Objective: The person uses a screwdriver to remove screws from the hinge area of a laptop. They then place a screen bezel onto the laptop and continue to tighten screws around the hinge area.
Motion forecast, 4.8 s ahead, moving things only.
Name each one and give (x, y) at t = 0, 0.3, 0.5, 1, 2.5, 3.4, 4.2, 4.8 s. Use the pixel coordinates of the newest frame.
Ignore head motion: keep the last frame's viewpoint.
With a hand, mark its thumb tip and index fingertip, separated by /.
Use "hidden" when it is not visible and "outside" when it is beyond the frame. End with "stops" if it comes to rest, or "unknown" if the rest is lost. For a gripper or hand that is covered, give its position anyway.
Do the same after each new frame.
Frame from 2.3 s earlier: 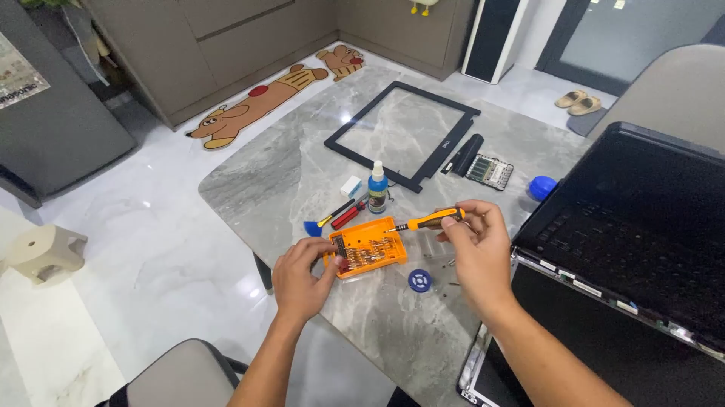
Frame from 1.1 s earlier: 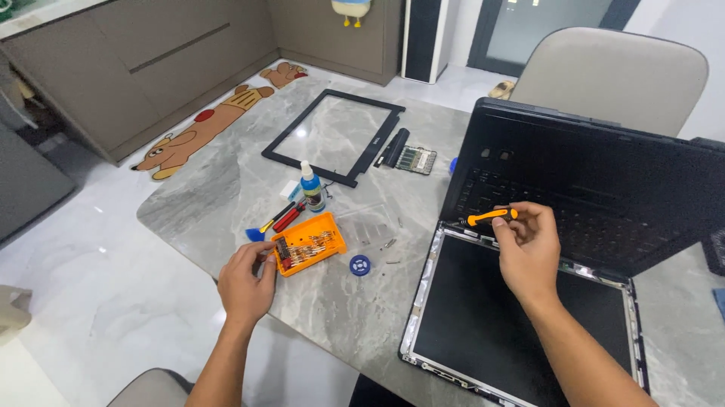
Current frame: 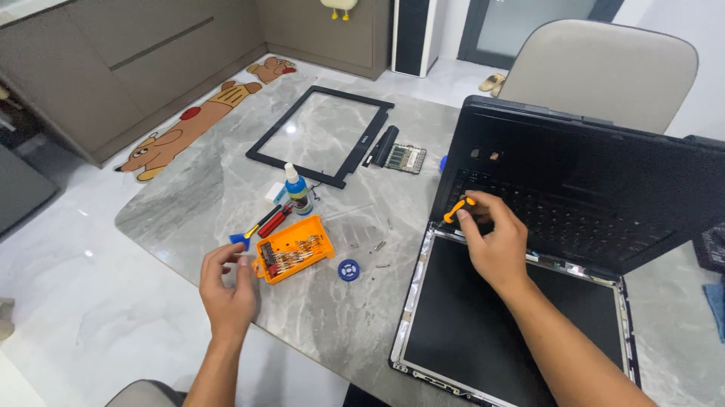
orange and black screwdriver: (455, 210) (448, 209) (445, 208) (446, 208) (445, 208) (444, 214) stops
left hand: (243, 260)/(243, 245) (395, 258)/(402, 243) (433, 247)/(431, 223) (435, 250)/(430, 233) stops
right hand: (464, 212)/(468, 194) (452, 210)/(456, 190) (450, 209)/(454, 191) (451, 209)/(455, 190) (449, 209)/(451, 191) (452, 208)/(450, 198) (447, 205)/(446, 197) (446, 208)/(448, 198)

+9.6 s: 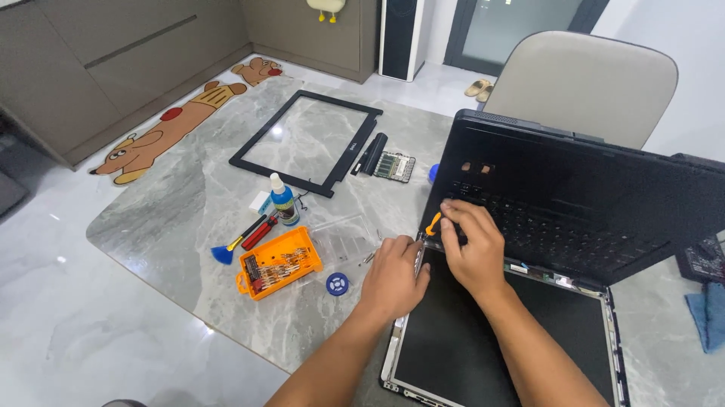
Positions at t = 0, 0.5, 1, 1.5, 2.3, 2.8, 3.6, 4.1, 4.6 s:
left hand: (426, 265)/(420, 245) (426, 263)/(419, 245) (427, 263)/(420, 245) (427, 264)/(420, 246) (426, 263)/(420, 244) (425, 263)/(418, 238) (430, 233)/(429, 222) (427, 221)/(431, 218) (429, 224)/(425, 217)
right hand: (444, 215)/(440, 208) (443, 216)/(439, 207) (440, 213)/(442, 208) (433, 212)/(437, 208) (435, 212)/(433, 211) (423, 212)/(437, 208) (411, 207)/(443, 210) (437, 214)/(432, 205) (432, 210)/(441, 200)

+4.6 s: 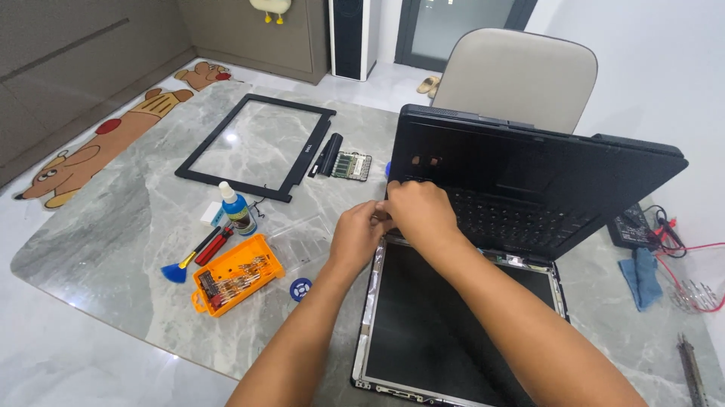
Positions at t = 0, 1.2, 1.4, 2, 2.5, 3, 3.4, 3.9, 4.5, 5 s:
orange and black screwdriver: hidden (389, 216) (389, 216) (389, 215) (388, 212) (387, 210) (390, 218) (388, 223) (497, 236) (598, 304)
left hand: (390, 222)/(386, 215) (386, 228)/(388, 216) (382, 224)/(384, 217) (384, 227)/(386, 212) (389, 231)/(388, 218) (383, 223)/(389, 220) (383, 224)/(383, 218) (380, 226)/(382, 221) (383, 241)/(382, 237) (386, 242)/(387, 234)
right hand: (392, 208)/(400, 197) (399, 204)/(404, 200) (396, 208)/(404, 202) (398, 204)/(401, 199) (383, 204)/(402, 205) (394, 211)/(391, 203) (389, 207)/(394, 198) (391, 200)/(406, 210) (530, 231)/(528, 232) (622, 321)/(632, 309)

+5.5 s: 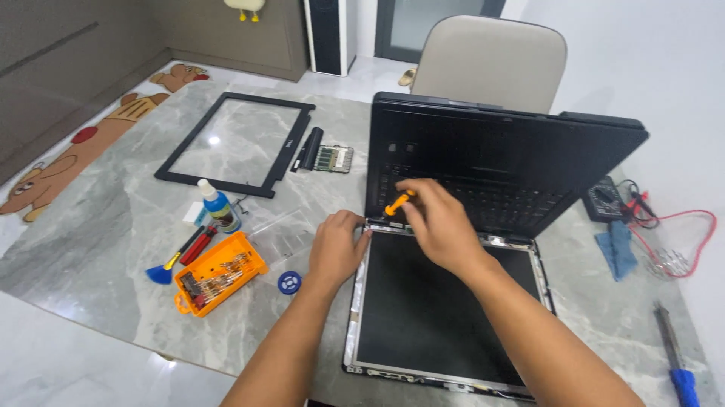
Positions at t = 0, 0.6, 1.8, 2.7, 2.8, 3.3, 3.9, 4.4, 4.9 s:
orange and black screwdriver: (397, 205) (370, 204) (368, 204) (365, 204) (364, 205) (363, 204) (367, 204) (367, 206) (362, 209)
right hand: (406, 204)/(399, 185) (379, 203)/(370, 187) (376, 203)/(368, 186) (379, 194)/(371, 188) (379, 193)/(371, 188) (377, 189)/(382, 194) (369, 189)/(379, 186) (371, 191)/(382, 184) (360, 198)/(373, 193)

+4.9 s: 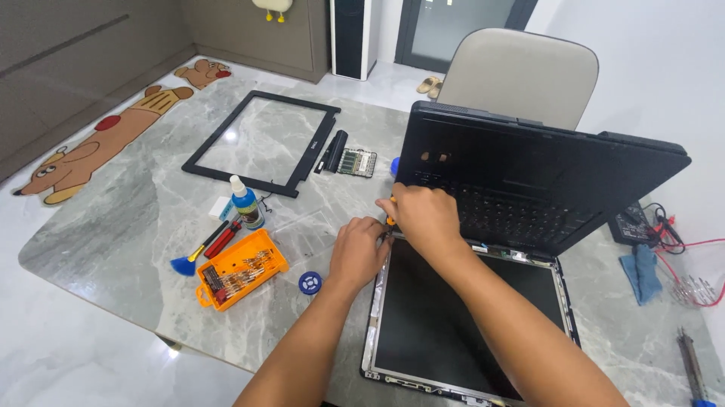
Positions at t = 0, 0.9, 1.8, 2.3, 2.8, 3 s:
orange and black screwdriver: (392, 216) (580, 268) (610, 347) (617, 342) stops
black laptop with exposed screen: (478, 243) (478, 243) (478, 243) (492, 249) (481, 243) (484, 243)
left hand: (387, 242)/(386, 232) (392, 239)/(392, 231) (394, 244)/(388, 236) (418, 113)/(404, 88) (428, 121)/(422, 120) (428, 124)/(424, 124)
right hand: (388, 205)/(401, 201) (604, 293)/(619, 284) (618, 369)/(652, 360) (710, 205)/outside (672, 166)/(665, 160) (690, 170)/(674, 160)

